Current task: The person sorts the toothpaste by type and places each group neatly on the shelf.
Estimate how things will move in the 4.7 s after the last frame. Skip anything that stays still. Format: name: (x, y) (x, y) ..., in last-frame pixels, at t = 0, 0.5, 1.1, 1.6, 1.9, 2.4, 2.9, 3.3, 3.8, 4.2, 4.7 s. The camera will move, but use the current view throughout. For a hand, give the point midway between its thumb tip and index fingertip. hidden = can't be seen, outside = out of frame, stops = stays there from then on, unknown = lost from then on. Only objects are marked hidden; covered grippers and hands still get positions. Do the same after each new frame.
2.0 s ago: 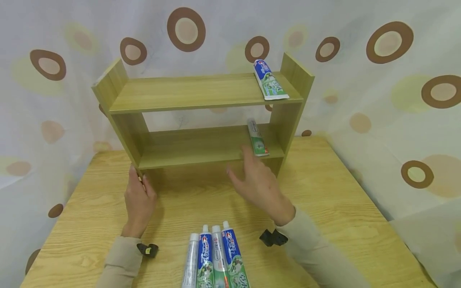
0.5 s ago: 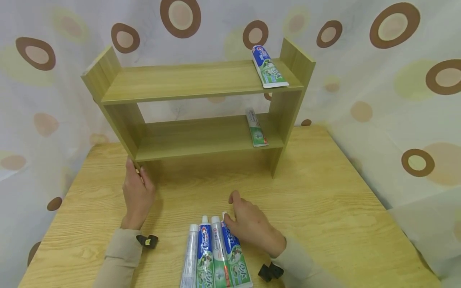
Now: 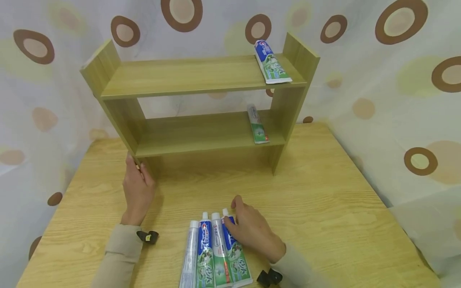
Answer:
blue and green Crest toothpaste tube: (235, 249) (235, 248) (240, 236) (239, 235) (240, 226) (240, 203) (241, 194) (242, 184) (243, 167) (242, 158) (244, 148)
right hand: (233, 211) (231, 216) (237, 208) (236, 210) (239, 200) (239, 178) (239, 169) (239, 159) (239, 141) (237, 130) (240, 119)

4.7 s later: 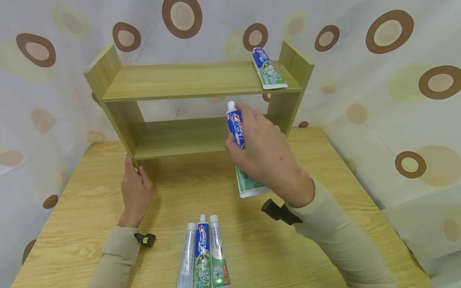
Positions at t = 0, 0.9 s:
blue and green Crest toothpaste tube: (243, 150) (244, 117)
right hand: (238, 122) (240, 92)

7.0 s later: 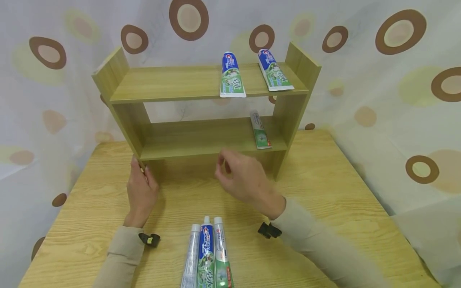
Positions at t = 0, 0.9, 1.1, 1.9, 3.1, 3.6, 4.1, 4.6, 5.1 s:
silver and green toothpaste tube: (222, 254) (222, 254) (222, 254) (222, 254) (222, 254) (224, 252) (224, 251) (227, 251) (234, 228)
right hand: (225, 165) (224, 193) (224, 198) (222, 219) (223, 233) (221, 229) (220, 233) (221, 233) (229, 212)

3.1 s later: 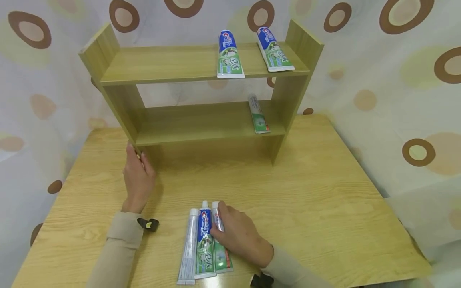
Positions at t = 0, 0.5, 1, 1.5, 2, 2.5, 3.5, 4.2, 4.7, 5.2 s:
silver and green toothpaste tube: (220, 238) (223, 237) (223, 236) (225, 236) (233, 214) (239, 202) (243, 171) (231, 141) (228, 127) (230, 122)
right hand: (222, 219) (219, 215) (218, 218) (220, 219) (227, 198) (234, 186) (240, 158) (232, 132) (228, 117) (230, 111)

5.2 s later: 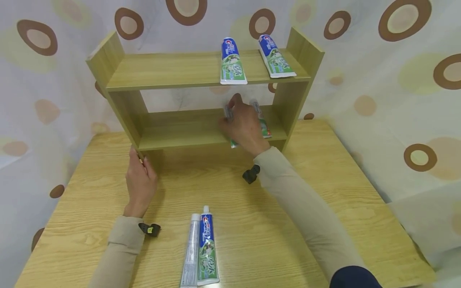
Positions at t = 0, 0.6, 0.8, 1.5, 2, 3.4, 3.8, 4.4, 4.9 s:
right hand: (232, 115) (230, 114) (230, 115) (232, 110) (237, 112) (230, 148) (229, 159) (222, 174) (219, 183)

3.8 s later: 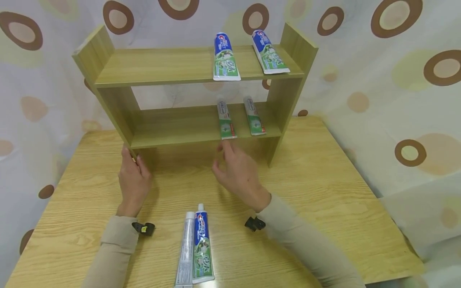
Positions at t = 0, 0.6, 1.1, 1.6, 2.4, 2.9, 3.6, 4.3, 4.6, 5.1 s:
blue and green Crest toothpaste tube: (202, 244) (202, 244) (202, 244) (202, 244) (202, 244) (202, 243) (202, 243) (208, 240) (209, 233) (214, 223)
right hand: (223, 156) (216, 172) (213, 181) (208, 192) (203, 205) (204, 211) (205, 213) (206, 213) (208, 206) (212, 197)

